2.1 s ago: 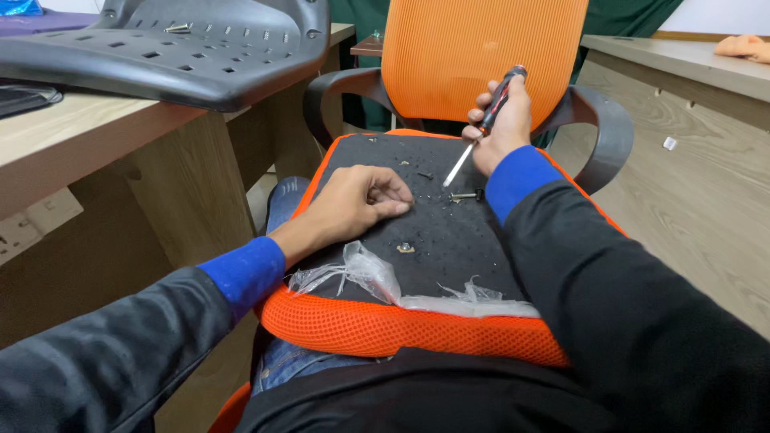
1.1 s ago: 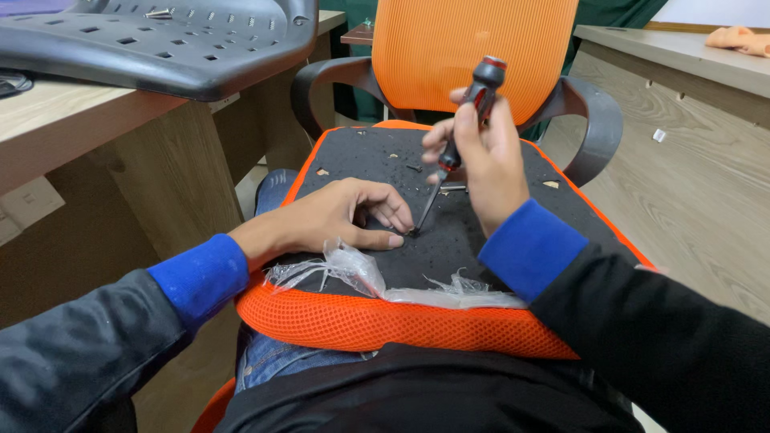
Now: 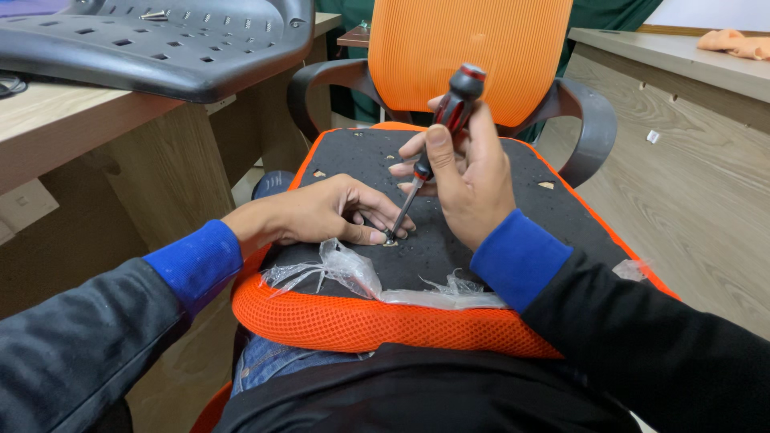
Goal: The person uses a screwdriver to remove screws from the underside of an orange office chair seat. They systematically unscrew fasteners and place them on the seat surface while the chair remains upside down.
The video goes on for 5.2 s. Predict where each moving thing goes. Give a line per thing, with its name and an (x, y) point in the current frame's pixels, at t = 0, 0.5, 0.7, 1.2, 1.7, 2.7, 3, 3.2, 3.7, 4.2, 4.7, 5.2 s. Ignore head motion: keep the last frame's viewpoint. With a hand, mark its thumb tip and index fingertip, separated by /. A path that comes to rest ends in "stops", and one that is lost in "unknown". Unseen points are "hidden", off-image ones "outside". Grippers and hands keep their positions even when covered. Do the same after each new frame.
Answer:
red and black screwdriver: (436, 147) (413, 140) (399, 139) (405, 139) stops
left hand: (380, 245)/(408, 228) (395, 237)/(397, 236) (391, 240)/(400, 232) (368, 227)/(384, 195) (346, 205)/(299, 176) (365, 206)/(368, 186) (396, 235)/(390, 228) (396, 238)/(399, 224) (395, 239)/(400, 223) (390, 241)/(399, 225) (382, 225)/(390, 183) (385, 222)/(388, 185)
right hand: (434, 128)/(434, 106) (441, 101)/(388, 121) (421, 96)/(391, 114) (435, 91)/(388, 111) (449, 86)/(401, 121) (442, 81)/(399, 105) (442, 77)/(388, 106) (442, 79)/(400, 100) (445, 77)/(394, 103) (450, 80)/(392, 107) (461, 77)/(401, 108) (446, 80)/(395, 109)

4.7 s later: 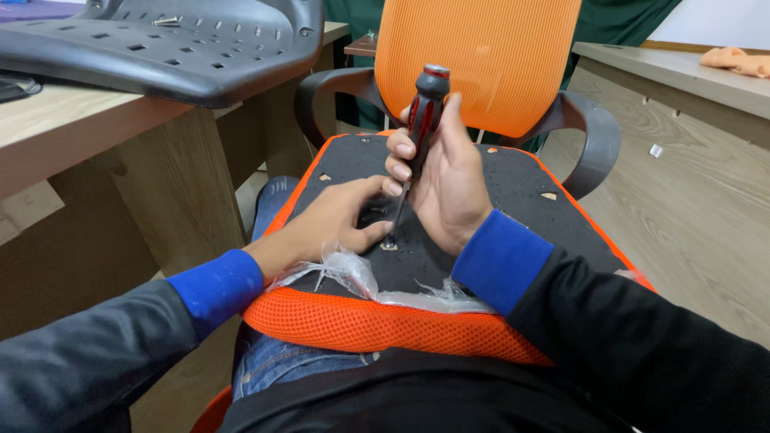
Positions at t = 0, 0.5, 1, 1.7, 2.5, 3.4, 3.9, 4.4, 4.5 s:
left hand: (384, 233)/(393, 192) (386, 230)/(390, 194) (386, 223)/(377, 199) (386, 222)/(377, 201) (387, 223)/(377, 199) (388, 227)/(378, 198) (389, 227)/(379, 198) (392, 229)/(364, 191) (384, 230)/(343, 188)

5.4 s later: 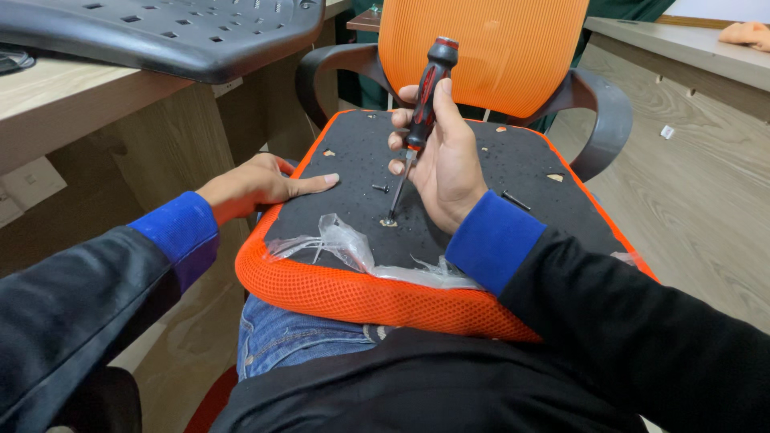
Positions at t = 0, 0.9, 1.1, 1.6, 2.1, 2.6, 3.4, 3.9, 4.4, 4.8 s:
red and black screwdriver: (420, 127) (405, 127) (417, 128) (414, 128) (394, 123) (399, 124) (405, 126) (409, 128) stops
left hand: (333, 181)/(309, 195) (391, 212)/(396, 209) (386, 209)/(389, 208) (395, 200)/(394, 204) (392, 195)/(392, 201) (393, 192)/(396, 203) (388, 184)/(387, 187) (360, 170)/(357, 153) (381, 202)/(375, 176) (381, 203)/(376, 177)
right hand: (450, 80)/(406, 97) (398, 98)/(396, 100) (442, 78)/(399, 92) (393, 94)/(389, 106) (387, 106)/(386, 108) (394, 103)/(389, 102) (428, 85)/(386, 100) (454, 76)/(396, 106) (450, 79)/(405, 103) (456, 78)/(408, 103)

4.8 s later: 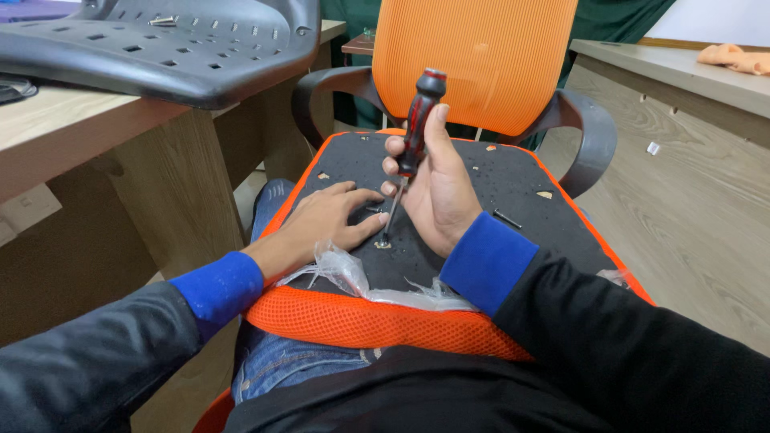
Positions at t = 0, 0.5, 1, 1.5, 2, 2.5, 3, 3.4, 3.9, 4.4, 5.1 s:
left hand: (382, 224)/(376, 199) (379, 226)/(379, 214) (372, 222)/(383, 210) (376, 224)/(380, 211) (388, 234)/(388, 215) (386, 235)/(386, 217) (386, 235)/(387, 215) (386, 235)/(386, 218) (389, 237)/(388, 216) (374, 221)/(379, 206) (382, 229)/(380, 202)

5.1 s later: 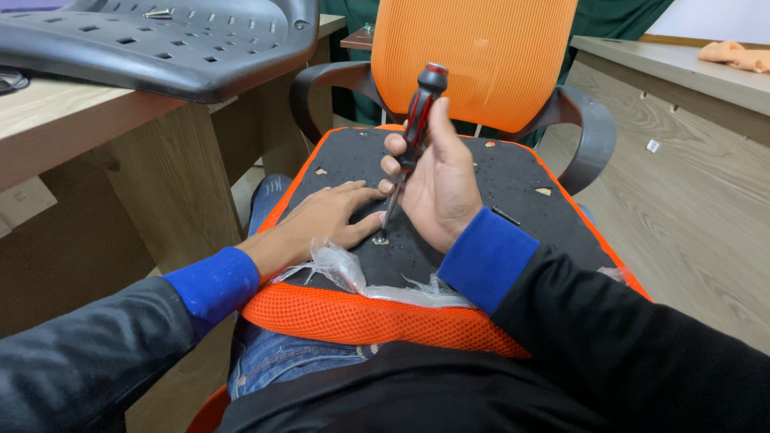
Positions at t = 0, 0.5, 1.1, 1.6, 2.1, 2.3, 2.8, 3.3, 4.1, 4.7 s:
right hand: (453, 104)/(410, 131) (461, 103)/(407, 128) (453, 104)/(405, 129) (452, 99)/(402, 128) (462, 103)/(414, 132) (446, 102)/(396, 131) (467, 108)/(417, 134) (458, 104)/(407, 130) (426, 108)/(408, 129) (415, 118)/(396, 128)

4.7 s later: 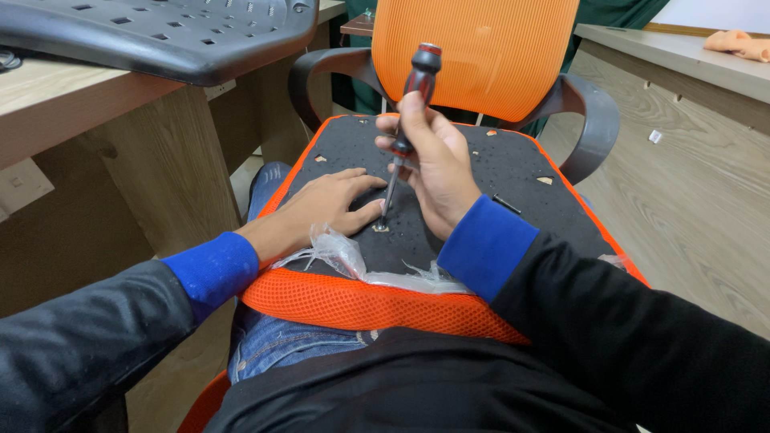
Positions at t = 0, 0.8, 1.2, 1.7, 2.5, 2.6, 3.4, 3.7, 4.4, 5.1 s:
red and black screwdriver: (407, 131) (419, 137) (405, 130) (399, 129) (424, 138) (418, 136) (400, 129) (423, 141) (409, 134) (417, 135)
right hand: (416, 100)/(397, 111) (424, 97)/(398, 114) (398, 119)/(401, 119) (401, 110)/(393, 116) (408, 110)/(407, 114) (422, 101)/(401, 109) (405, 109)/(390, 108) (425, 106)/(411, 114) (424, 105)/(398, 106) (406, 110)/(413, 111)

